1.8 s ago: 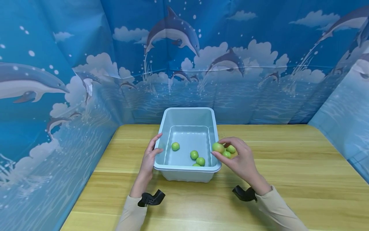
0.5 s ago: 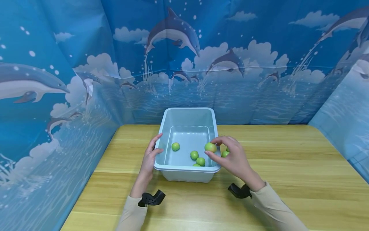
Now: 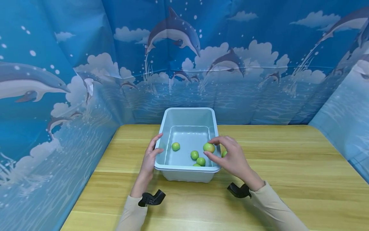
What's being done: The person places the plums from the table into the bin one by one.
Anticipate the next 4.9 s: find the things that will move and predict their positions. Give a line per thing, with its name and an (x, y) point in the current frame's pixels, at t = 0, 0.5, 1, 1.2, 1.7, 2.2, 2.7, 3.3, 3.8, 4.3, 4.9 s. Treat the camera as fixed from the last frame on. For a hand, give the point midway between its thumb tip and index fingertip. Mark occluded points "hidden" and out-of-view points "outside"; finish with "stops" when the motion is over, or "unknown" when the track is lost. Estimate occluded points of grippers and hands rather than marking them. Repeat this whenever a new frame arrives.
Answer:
green plum: (209, 148) (208, 149) (207, 150) (207, 150) (177, 139) stops
right hand: (213, 149) (212, 151) (211, 151) (211, 151) (215, 148) (224, 146) (234, 145) (232, 150) (230, 154) (230, 156) (231, 158)

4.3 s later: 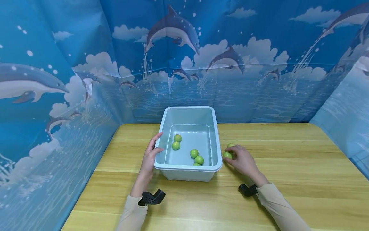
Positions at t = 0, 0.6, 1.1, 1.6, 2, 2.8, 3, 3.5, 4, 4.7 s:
green plum: (227, 156) (227, 156) (228, 157) (229, 159) (229, 159) (231, 155) (232, 153) (233, 150) (233, 148) (232, 146)
right hand: (231, 155) (231, 156) (231, 157) (231, 160) (232, 159) (233, 154) (234, 152) (234, 150) (234, 148) (234, 146)

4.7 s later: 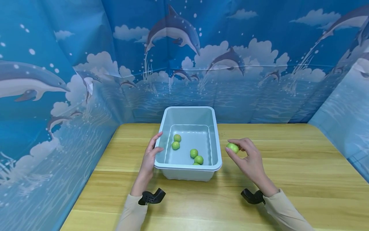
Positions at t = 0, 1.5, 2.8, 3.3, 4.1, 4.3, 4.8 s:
green plum: (232, 148) (219, 148) (209, 148) (207, 149) (199, 134) stops
right hand: (234, 147) (221, 148) (212, 149) (210, 149) (213, 146) (217, 142) (228, 138)

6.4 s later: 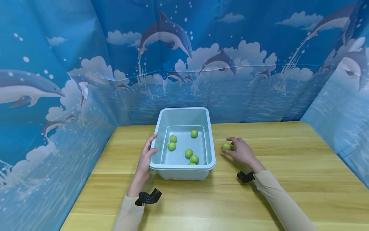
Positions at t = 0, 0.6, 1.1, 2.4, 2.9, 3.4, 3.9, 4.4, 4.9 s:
green plum: (226, 147) (225, 147) (225, 147) (227, 151) (226, 149) (225, 143) (225, 140) (224, 137) (222, 136)
right hand: (230, 145) (230, 146) (229, 145) (230, 149) (229, 148) (228, 143) (227, 139) (226, 137) (224, 135)

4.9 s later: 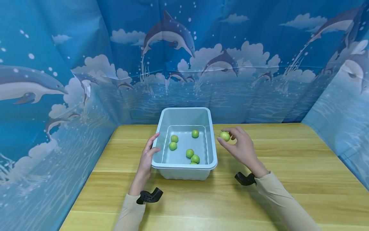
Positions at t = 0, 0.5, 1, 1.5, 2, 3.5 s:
green plum: (224, 136) (222, 135) (216, 136) (211, 135) (205, 138) (201, 160)
right hand: (226, 136) (224, 135) (218, 135) (213, 136) (208, 138) (205, 139)

